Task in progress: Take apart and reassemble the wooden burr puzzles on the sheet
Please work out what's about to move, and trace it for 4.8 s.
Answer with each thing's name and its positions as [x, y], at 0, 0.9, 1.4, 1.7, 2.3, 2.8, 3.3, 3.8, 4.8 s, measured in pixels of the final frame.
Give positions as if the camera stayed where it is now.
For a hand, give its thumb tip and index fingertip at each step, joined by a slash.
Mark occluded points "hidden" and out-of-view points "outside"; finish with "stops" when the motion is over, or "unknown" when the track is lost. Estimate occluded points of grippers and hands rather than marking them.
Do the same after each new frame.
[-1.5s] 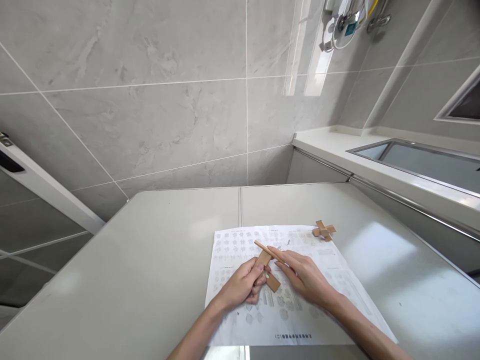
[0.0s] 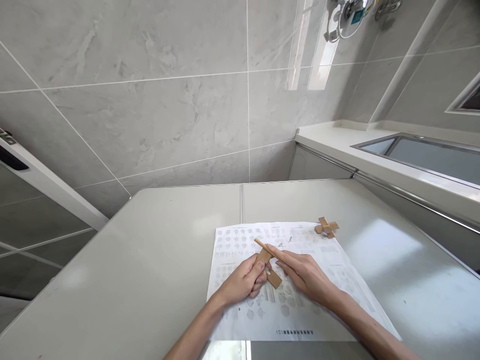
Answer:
flat brown wooden puzzle slat: [263, 257] [264, 248] [263, 249] [263, 248] [252, 240] [245, 237] [243, 235] [243, 235] [254, 243]
slotted brown wooden puzzle slat: [265, 247] [258, 251] [258, 252] [258, 252] [252, 245] [246, 239] [244, 238] [243, 237] [248, 248]
notched brown wooden puzzle slat: [275, 279] [275, 279] [275, 279] [275, 279] [275, 279] [270, 276] [267, 272] [269, 268] [269, 253]
left hand: [266, 259]/[270, 270] [264, 254]/[265, 268] [267, 257]/[262, 270] [267, 256]/[261, 270] [255, 248]/[259, 258] [251, 245]/[258, 245] [249, 243]/[254, 243] [249, 244]/[254, 243] [260, 254]/[250, 268]
right hand: [283, 262]/[266, 245] [276, 264]/[259, 248] [276, 265]/[259, 250] [275, 266]/[258, 251] [274, 266]/[266, 251] [274, 280]/[268, 276] [270, 278]/[268, 271] [274, 270]/[273, 269] [281, 256]/[277, 264]

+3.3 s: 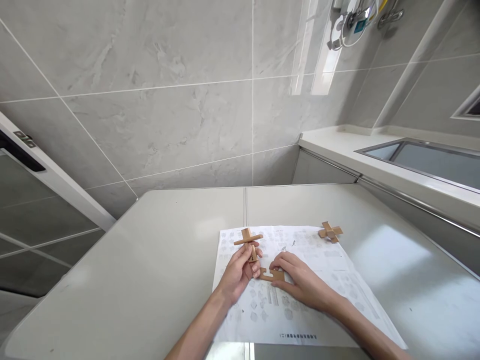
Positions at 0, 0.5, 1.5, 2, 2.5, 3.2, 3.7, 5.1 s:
flat brown wooden puzzle slat: [247, 237] [247, 237] [259, 245] [263, 247] [267, 266] [269, 264] [272, 254] [276, 263]
slotted brown wooden puzzle slat: [248, 240] [248, 239] [254, 249] [256, 250] [272, 258] [275, 258] [280, 246] [274, 257]
notched brown wooden puzzle slat: [271, 275] [273, 270] [274, 255] [273, 260] [265, 257] [265, 256] [274, 244] [272, 254]
left hand: [254, 245]/[259, 246] [253, 246]/[258, 245] [264, 257]/[255, 270] [267, 259]/[257, 275] [279, 281]/[267, 283] [279, 272]/[267, 290] [270, 261]/[271, 278] [273, 275]/[274, 291]
right hand: [275, 281]/[272, 274] [278, 273]/[277, 272] [286, 259]/[282, 267] [283, 260]/[278, 268] [279, 261]/[275, 271] [275, 260]/[274, 272] [281, 254]/[274, 261] [280, 268]/[271, 271]

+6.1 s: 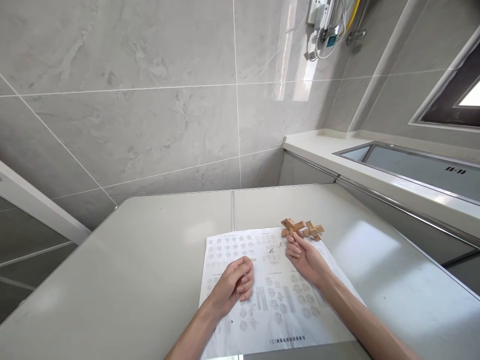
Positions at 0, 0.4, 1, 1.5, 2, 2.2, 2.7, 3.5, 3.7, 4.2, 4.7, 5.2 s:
pale notched wooden puzzle block: [313, 231] [313, 231] [313, 231] [313, 231] [313, 231] [313, 231] [313, 231] [313, 231] [313, 231] [320, 223] [265, 270] [263, 279]
pale notched wooden puzzle block: hidden hidden hidden hidden hidden hidden hidden hidden hidden [321, 223] [265, 269] [260, 284]
pale wooden puzzle key block: hidden hidden hidden hidden hidden hidden hidden hidden hidden [321, 223] [267, 266] [262, 274]
left hand: [252, 261]/[245, 274] [253, 263]/[244, 274] [252, 261]/[244, 273] [252, 262]/[245, 272] [251, 261]/[246, 273] [251, 261]/[245, 273] [250, 261]/[243, 273] [247, 260]/[241, 271] [246, 260]/[241, 270] [246, 260]/[242, 270] [256, 278]/[265, 256] [269, 307]/[270, 274]
right hand: [293, 233]/[295, 238] [284, 238]/[289, 248] [279, 242]/[285, 253] [279, 242]/[285, 253] [279, 242]/[285, 253] [279, 242]/[286, 252] [307, 228]/[313, 243] [314, 227]/[319, 241] [315, 227]/[320, 240] [313, 225]/[309, 242] [270, 278]/[275, 304] [265, 295]/[279, 316]

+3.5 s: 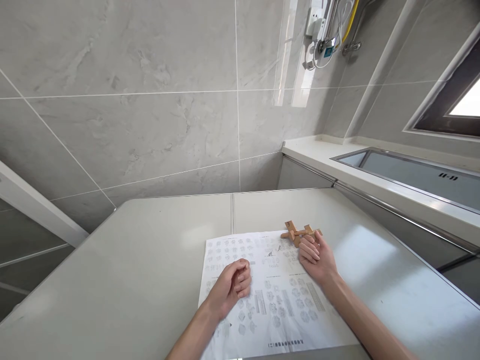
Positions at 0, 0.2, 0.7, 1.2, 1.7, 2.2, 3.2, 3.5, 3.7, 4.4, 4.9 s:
pale notched wooden puzzle block: [310, 231] [310, 231] [319, 227] [265, 273] [263, 282] [262, 278] [261, 276] [263, 279] [266, 279] [267, 283] [261, 280]
pale notched wooden puzzle block: hidden hidden [319, 226] [265, 273] [260, 287] [263, 284] [261, 280] [261, 281] [259, 281] [246, 267] [245, 262]
pale wooden puzzle key block: hidden hidden [319, 226] [267, 270] [261, 277] [259, 270] [257, 267] [258, 267] [257, 266] [249, 261] [248, 259]
left hand: [247, 263]/[241, 275] [246, 263]/[241, 273] [246, 263]/[242, 273] [256, 281]/[265, 259] [269, 310]/[270, 277] [276, 301]/[261, 272] [272, 293]/[258, 273] [273, 296]/[259, 271] [271, 296]/[260, 267] [251, 274]/[253, 257] [250, 271]/[251, 254]
right hand: [313, 231]/[318, 245] [314, 231]/[319, 244] [311, 229]/[308, 245] [270, 282]/[275, 308] [264, 298]/[278, 320] [264, 283]/[268, 293] [261, 288]/[253, 285] [268, 283]/[257, 288] [273, 277]/[258, 286] [271, 293]/[258, 270] [264, 289]/[257, 266]

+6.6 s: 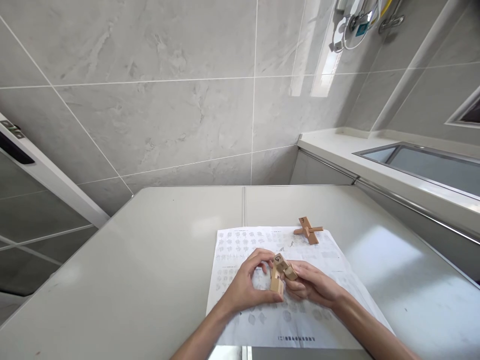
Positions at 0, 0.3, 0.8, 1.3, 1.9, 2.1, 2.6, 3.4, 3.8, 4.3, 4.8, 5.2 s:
pale notched wooden puzzle block: [276, 265] [276, 265] [276, 265] [276, 265] [276, 265] [276, 265] [272, 263] [269, 268] [262, 261] [226, 237] stops
pale notched wooden puzzle block: [277, 282] [275, 278] [264, 257] [267, 262] [267, 264] [268, 265] [265, 265] [263, 269] [256, 263] [222, 240] stops
pale wooden puzzle key block: [284, 267] [282, 264] [290, 244] [286, 242] [288, 251] [287, 251] [284, 256] [275, 265] [267, 259] [231, 234] stops
left hand: [289, 306]/[282, 263] [288, 296]/[278, 263] [274, 266]/[264, 250] [276, 277]/[266, 254] [276, 281]/[268, 247] [279, 283]/[271, 246] [277, 279]/[270, 247] [279, 284]/[271, 249] [271, 274]/[262, 242] [233, 242]/[222, 225] [232, 240]/[229, 229] [232, 240]/[228, 232]
right hand: [291, 264]/[283, 281] [288, 263]/[285, 278] [294, 247]/[294, 264] [291, 238]/[292, 254] [284, 247]/[288, 255] [284, 247]/[286, 251] [280, 254]/[281, 255] [279, 262]/[274, 266] stops

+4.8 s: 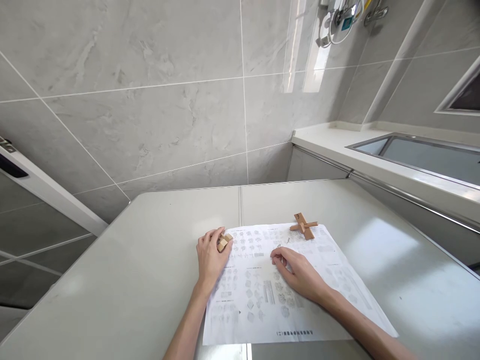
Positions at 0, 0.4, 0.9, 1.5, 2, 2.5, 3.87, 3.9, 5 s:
flat brown wooden puzzle slat: [304, 226] [304, 226] [304, 226] [304, 226] [284, 231] [269, 273] [270, 275] [269, 275] [261, 258]
slotted brown wooden puzzle slat: [304, 226] [304, 226] [304, 226] [304, 226] [285, 231] [268, 265] [264, 266] [264, 266] [252, 256]
notched brown wooden puzzle slat: [304, 226] [304, 226] [304, 226] [304, 226] [285, 231] [263, 270] [259, 269] [259, 269] [275, 238]
left hand: [229, 241]/[226, 230] [229, 242]/[225, 234] [234, 242]/[227, 230] [252, 256]/[258, 257] [255, 257]/[259, 257] [279, 301]/[268, 249] [279, 298]/[268, 255] [279, 299]/[268, 255] [275, 279]/[267, 252]
right hand: [277, 260]/[274, 264] [277, 260]/[274, 264] [279, 250]/[277, 254] [293, 232]/[297, 219] [294, 232]/[292, 247] [277, 261]/[283, 277] [277, 261]/[274, 263] [277, 260]/[275, 262] [286, 241]/[285, 244]

